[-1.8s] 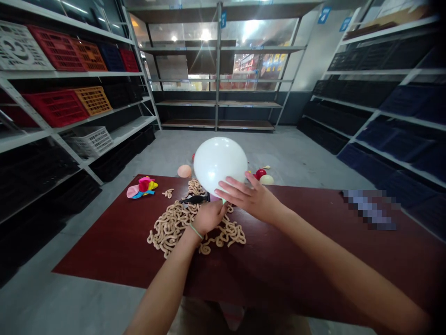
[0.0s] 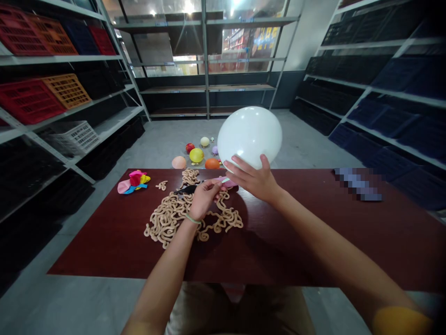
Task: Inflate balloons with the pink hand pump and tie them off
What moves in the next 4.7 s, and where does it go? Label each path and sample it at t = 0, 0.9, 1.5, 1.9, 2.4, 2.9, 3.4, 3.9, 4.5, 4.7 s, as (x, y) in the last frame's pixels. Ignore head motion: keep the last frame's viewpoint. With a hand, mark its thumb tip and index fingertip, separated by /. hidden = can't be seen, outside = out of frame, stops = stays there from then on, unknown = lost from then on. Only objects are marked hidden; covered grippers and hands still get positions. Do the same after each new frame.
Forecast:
white balloon: (249, 138) (229, 153) (237, 156) (238, 160) (238, 163) (244, 186) (246, 197) (256, 186) (231, 132) (217, 139)
short beige string: hidden (225, 199) (236, 191) (246, 193) (241, 161) (205, 154) (214, 172) (229, 166) (232, 165) (225, 171)
left hand: (222, 182)/(224, 188) (213, 182)/(212, 183) (212, 181)/(212, 183) (208, 179)/(209, 182) (208, 180)/(210, 182) (208, 181)/(210, 182) (212, 181)/(214, 182) (228, 168)/(227, 173) (224, 164)/(223, 171) (219, 167)/(219, 173)
right hand: (236, 180)/(219, 177) (234, 210)/(229, 210) (252, 185)/(250, 185) (262, 177)/(260, 174) (248, 131)/(245, 133) (212, 136)/(210, 136) (217, 162)/(218, 164) (240, 152)/(239, 155) (247, 165)/(244, 166) unknown

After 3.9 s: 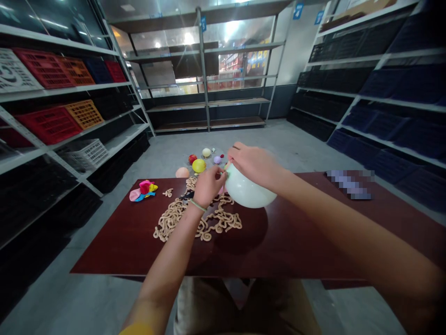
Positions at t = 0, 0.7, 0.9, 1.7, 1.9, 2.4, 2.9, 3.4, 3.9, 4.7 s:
white balloon: (249, 187) (226, 144) (215, 149) (231, 160) (223, 159) (226, 158) (228, 158) (235, 155) (231, 162) (227, 159)
left hand: (225, 173)/(225, 177) (222, 170)/(222, 176) (217, 173)/(218, 178) (219, 171)/(219, 172) (220, 171)/(223, 168) (224, 175)/(228, 175) (223, 168)/(223, 177) (234, 180)/(230, 186) (223, 164)/(224, 177) (224, 169)/(226, 177)
right hand: (233, 159)/(233, 162) (241, 170)/(239, 171) unknown

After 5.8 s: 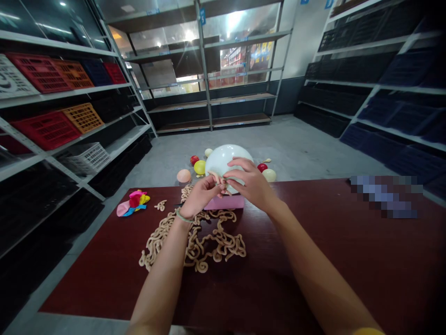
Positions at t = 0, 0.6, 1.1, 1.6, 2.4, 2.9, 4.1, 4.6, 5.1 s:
white balloon: (226, 163) (220, 160) (225, 153) (221, 156) (244, 168) (242, 170) (239, 163) (236, 147) (241, 135)
short beige string: (219, 179) (215, 178) (215, 178) (217, 180) (219, 180) (216, 177) (207, 173) (228, 183) (228, 181)
left hand: (227, 185)/(222, 187) (223, 178)/(218, 182) (221, 178)/(218, 180) (222, 182)/(219, 184) (221, 180)/(221, 178) (215, 175)/(213, 180) (206, 170)/(206, 173) (231, 184)/(231, 187) (217, 177)/(207, 164)
right hand: (229, 179)/(225, 179) (227, 181)/(227, 184) (227, 178)/(226, 180) (230, 179)/(228, 183) (228, 177)/(226, 181) (227, 178)/(225, 182) (243, 165)/(265, 139) (238, 167)/(272, 145) (232, 176)/(283, 149)

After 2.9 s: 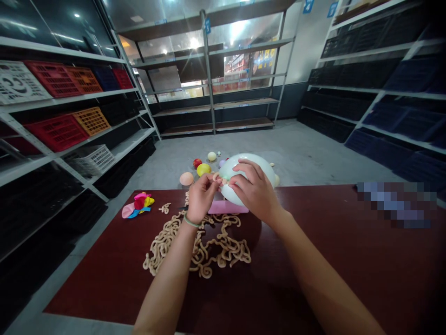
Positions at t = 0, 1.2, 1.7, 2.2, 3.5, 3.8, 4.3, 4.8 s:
white balloon: (247, 175) (244, 168) (241, 152) (246, 140) (252, 169) stops
short beige string: (221, 181) (212, 177) (233, 187) (233, 186) hidden hidden hidden hidden
blue balloon: (139, 212) (139, 212) (139, 212) (139, 212) (139, 212) (139, 212) (144, 213) (192, 219)
left hand: (220, 180)/(218, 184) (212, 174)/(211, 177) (235, 188)/(235, 191) (222, 181)/(213, 168) (165, 204)/(170, 201) (135, 208)/(142, 205) (123, 214)/(130, 210) (191, 204)/(196, 201)
right hand: (232, 183)/(230, 186) (248, 170)/(270, 145) (243, 172)/(277, 151) (237, 181)/(289, 155) (199, 208)/(193, 209) (164, 206)/(160, 207) (156, 206)/(155, 205) (205, 209)/(205, 208)

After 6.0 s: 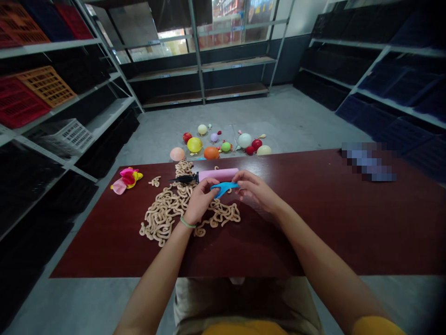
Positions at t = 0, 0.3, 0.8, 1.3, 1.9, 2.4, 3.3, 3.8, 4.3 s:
pink hand pump: (213, 175) (213, 175) (213, 175) (213, 175) (208, 177) (218, 174) (220, 186) (214, 189) (243, 206)
blue balloon: (224, 188) (217, 189) (219, 188) (220, 188) (176, 174) (165, 176) (160, 178) (158, 181) (152, 160)
left hand: (220, 189)/(218, 184) (219, 187)/(217, 183) (215, 185)/(214, 181) (215, 180)/(226, 198) (187, 171)/(190, 168) (172, 171)/(175, 167) (173, 171)/(172, 167) (173, 170)/(181, 174) (173, 156)/(177, 165)
right hand: (235, 183)/(234, 182) (226, 192)/(221, 188) (227, 187)/(229, 189) (225, 190)/(223, 191) (220, 180)/(213, 172) (225, 182)/(220, 168) (229, 194)/(218, 180) (223, 197)/(216, 179) (262, 222)/(246, 198)

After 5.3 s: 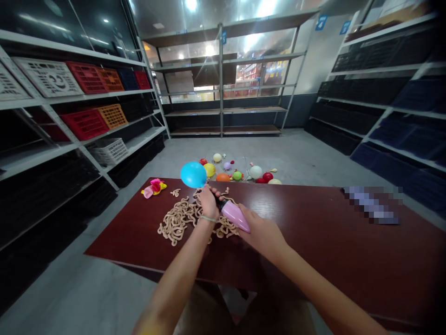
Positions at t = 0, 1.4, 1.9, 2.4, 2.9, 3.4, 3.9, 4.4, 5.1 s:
pink hand pump: (233, 214) (230, 200) (236, 203) (230, 202) (229, 203) (235, 201) (230, 204) (234, 203) (234, 202)
blue balloon: (193, 175) (181, 168) (159, 170) (173, 176) (177, 176) (158, 181) (173, 173) (151, 189) (160, 179)
left hand: (209, 183)/(209, 188) (202, 183)/(205, 187) (187, 177)/(188, 182) (194, 179)/(195, 183) (199, 183)/(200, 188) (185, 181)/(186, 184) (201, 181)/(202, 186) (180, 182)/(180, 185) (186, 180)/(188, 184)
right hand: (241, 228)/(240, 206) (241, 210)/(239, 198) (247, 210)/(245, 201) (243, 211)/(236, 196) (239, 213)/(230, 197) (244, 212)/(237, 197) (239, 216)/(231, 197) (244, 214)/(236, 198) (243, 213)/(235, 198)

